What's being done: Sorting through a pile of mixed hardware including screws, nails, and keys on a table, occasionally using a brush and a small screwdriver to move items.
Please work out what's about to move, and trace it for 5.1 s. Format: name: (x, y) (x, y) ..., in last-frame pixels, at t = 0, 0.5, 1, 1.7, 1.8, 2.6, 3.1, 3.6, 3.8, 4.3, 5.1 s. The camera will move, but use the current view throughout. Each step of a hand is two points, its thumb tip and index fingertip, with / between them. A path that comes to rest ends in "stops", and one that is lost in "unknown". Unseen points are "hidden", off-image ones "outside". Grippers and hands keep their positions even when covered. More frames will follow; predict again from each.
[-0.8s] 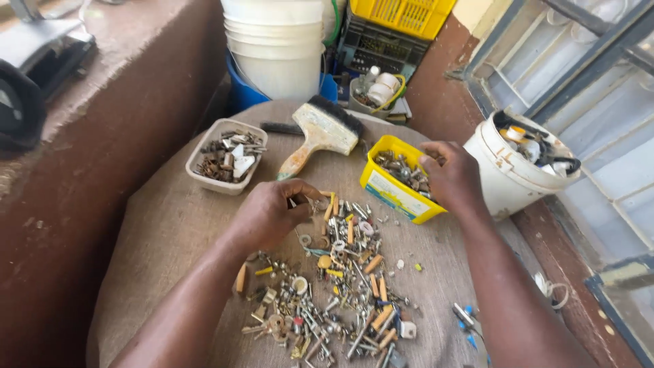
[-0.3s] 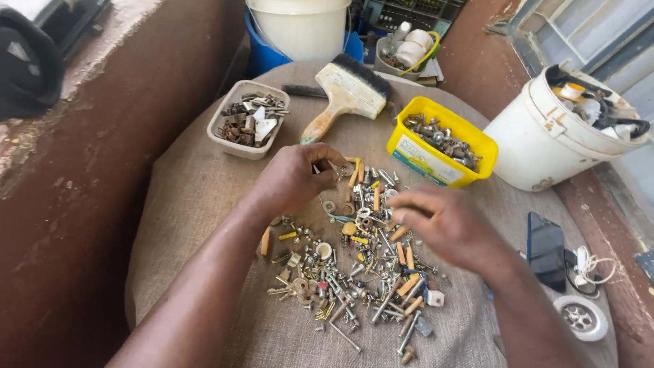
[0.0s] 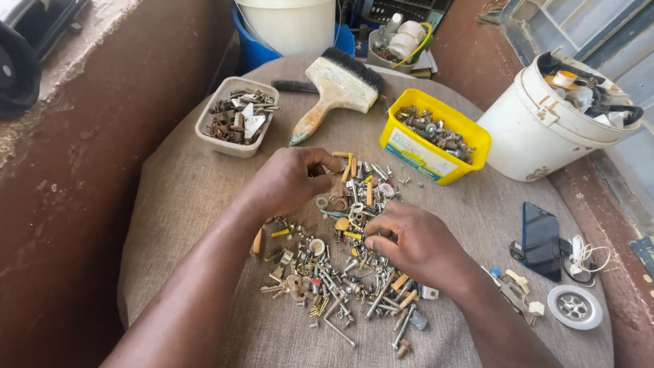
handful of metal bolts and screws: hidden hidden hidden hidden hidden hidden (388, 247) (399, 259) (404, 263) (375, 252) (372, 279)
left hand: (329, 185)/(338, 175) (358, 227)/(368, 223) (327, 214)/(338, 195) (340, 202)/(344, 198) (340, 202)/(344, 197) (344, 200)/(347, 194) (343, 195)/(348, 191) (341, 195)/(346, 190) (344, 195)/(347, 191) (344, 197)/(347, 192) (341, 196)/(346, 197)
right hand: (375, 235)/(369, 233) (398, 225)/(391, 223) (384, 230)/(384, 228) (390, 235)/(393, 248) (397, 234)/(400, 246) (355, 261)/(340, 255) (364, 253)/(357, 261) (351, 264)/(354, 271) (389, 233)/(366, 240) (352, 252)/(344, 259) (347, 297)/(350, 296)

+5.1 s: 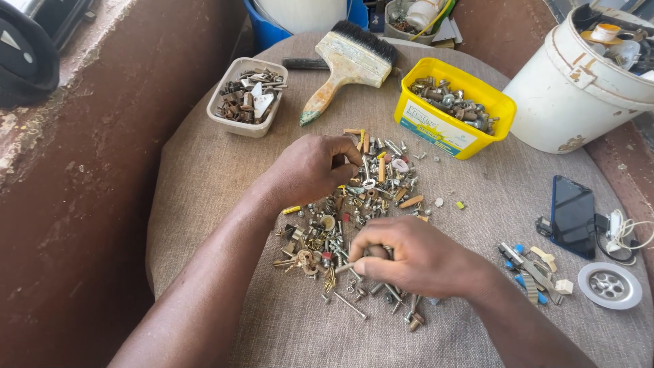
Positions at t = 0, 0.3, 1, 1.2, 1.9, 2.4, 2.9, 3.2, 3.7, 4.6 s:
handful of metal bolts and screws: (382, 252) (407, 234) (386, 239) (419, 225) (371, 257) (376, 252) (398, 239) (443, 201) hidden hidden
dull metal bolt: (345, 267) (395, 214) hidden hidden hidden hidden hidden hidden hidden hidden
pair of long silver bolts: (343, 257) (343, 257) (343, 257) (343, 257) (340, 256) (341, 252) (362, 234) (407, 190) hidden hidden
left hand: (351, 170)/(357, 171) (352, 171)/(357, 172) (351, 169)/(357, 171) (355, 168)/(358, 164) (350, 170)/(358, 171) (348, 169)/(358, 171) (350, 167)/(359, 168) (357, 168)/(360, 160) (349, 160)/(359, 156) (350, 156)/(354, 158)
right hand: (357, 270)/(360, 269) (406, 217)/(390, 211) (362, 247)/(366, 251) (402, 199)/(381, 195) (353, 271)/(362, 270) (364, 264)/(370, 261) (381, 249)/(392, 253) (420, 211)/(403, 212) (451, 97)/(456, 91) (477, 160)/(471, 162)

